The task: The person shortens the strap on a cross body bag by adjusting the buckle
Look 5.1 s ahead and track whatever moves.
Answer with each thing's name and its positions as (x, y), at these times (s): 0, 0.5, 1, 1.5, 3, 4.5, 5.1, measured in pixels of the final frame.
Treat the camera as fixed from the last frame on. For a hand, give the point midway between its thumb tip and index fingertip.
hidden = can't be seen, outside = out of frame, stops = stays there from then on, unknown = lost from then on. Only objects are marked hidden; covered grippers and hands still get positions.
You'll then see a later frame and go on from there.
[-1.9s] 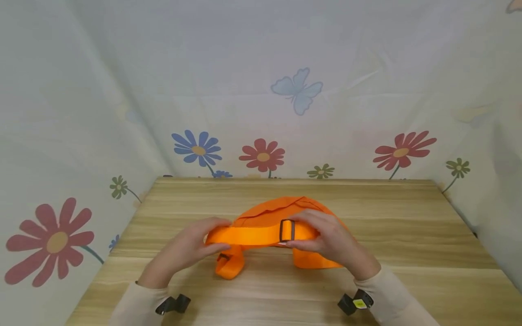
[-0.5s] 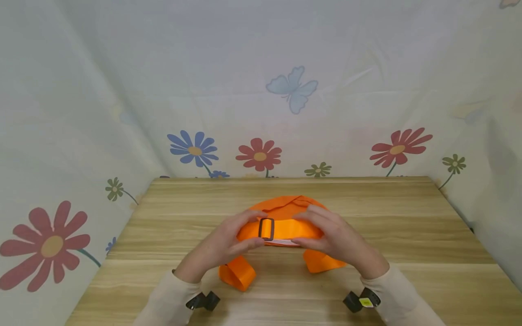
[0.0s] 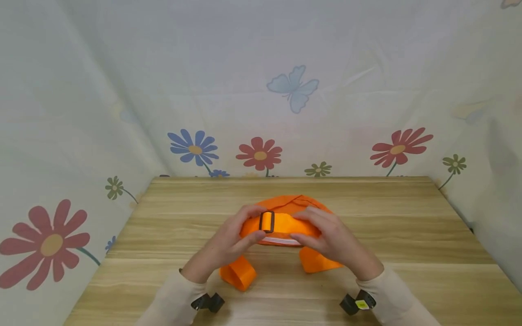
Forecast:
left hand: (261, 220) (263, 222) (261, 222) (258, 220) (258, 222) (269, 233) (265, 237)
right hand: (285, 227) (279, 229) (282, 228) (283, 226) (283, 227) (270, 233) (272, 234)

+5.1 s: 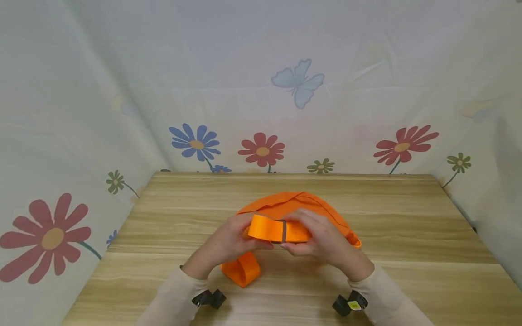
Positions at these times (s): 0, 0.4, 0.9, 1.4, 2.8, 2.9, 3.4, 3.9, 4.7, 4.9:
left hand: (267, 234) (262, 232) (247, 231) (220, 229) (269, 226) (270, 225) (270, 222) (272, 222) (268, 222) (267, 223)
right hand: (275, 232) (277, 230) (282, 228) (287, 225) (292, 229) (293, 228) (291, 224) (286, 225) (290, 230) (287, 229)

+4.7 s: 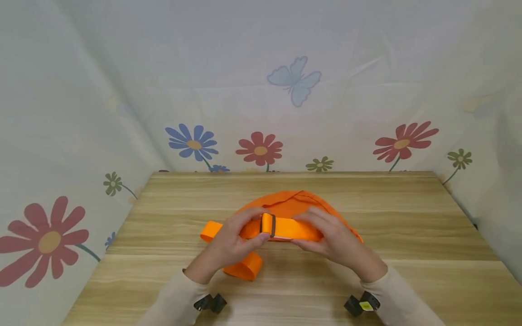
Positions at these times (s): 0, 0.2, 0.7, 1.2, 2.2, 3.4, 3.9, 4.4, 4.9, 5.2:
orange cross body bag: (287, 218) (287, 219) (287, 219) (286, 219) (285, 220) (282, 221) (280, 221) (278, 221) stops
left hand: (265, 223) (264, 223) (267, 225) (269, 225) (262, 222) (268, 230) (273, 231) (267, 230) (254, 228) (241, 230)
right hand: (287, 230) (285, 230) (279, 231) (275, 230) (286, 227) (279, 232) (277, 230) (279, 229) (282, 227) (283, 227)

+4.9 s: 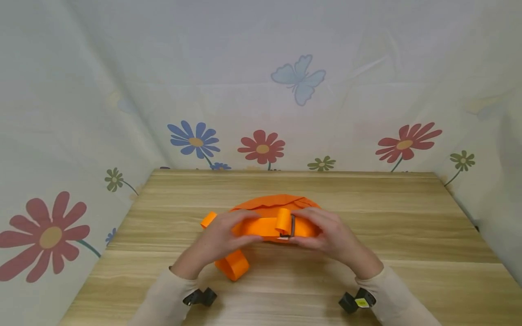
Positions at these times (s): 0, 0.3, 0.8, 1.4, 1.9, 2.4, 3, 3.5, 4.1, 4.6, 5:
left hand: (256, 227) (243, 228) (234, 228) (280, 227) (274, 225) (274, 222) (280, 224) (274, 218) (276, 218) (279, 221) (284, 227)
right hand: (284, 226) (285, 226) (285, 225) (288, 227) (299, 228) (295, 228) (287, 229) (304, 226) (301, 224) (295, 225) (291, 228)

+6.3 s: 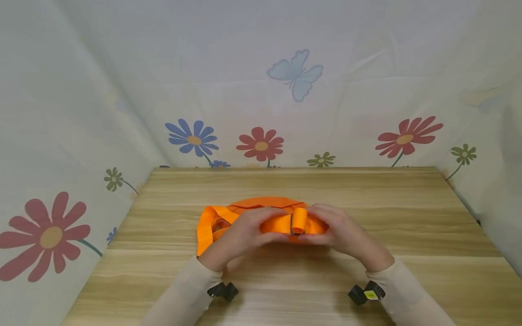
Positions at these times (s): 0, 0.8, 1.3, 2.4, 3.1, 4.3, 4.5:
left hand: (283, 225) (254, 224) (292, 225) (243, 230) (230, 227) (232, 234) (243, 233)
right hand: (294, 227) (302, 222) (299, 223) (335, 224) (354, 222) (347, 229) (342, 227)

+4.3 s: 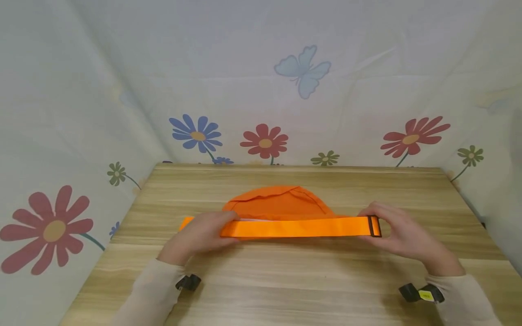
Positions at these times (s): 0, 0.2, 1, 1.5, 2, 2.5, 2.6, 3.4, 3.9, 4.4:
orange cross body bag: (279, 214) (276, 213) (272, 213) (279, 210) (288, 211) (294, 211) (294, 210) (301, 217) (302, 215) (303, 212)
left hand: (235, 231) (246, 231) (290, 225) (243, 218) (219, 218) (216, 222) (217, 223) (211, 224) (217, 226) (216, 226)
right hand: (351, 228) (346, 226) (333, 225) (350, 219) (368, 220) (374, 221) (374, 219) (376, 217) (376, 218) (382, 219)

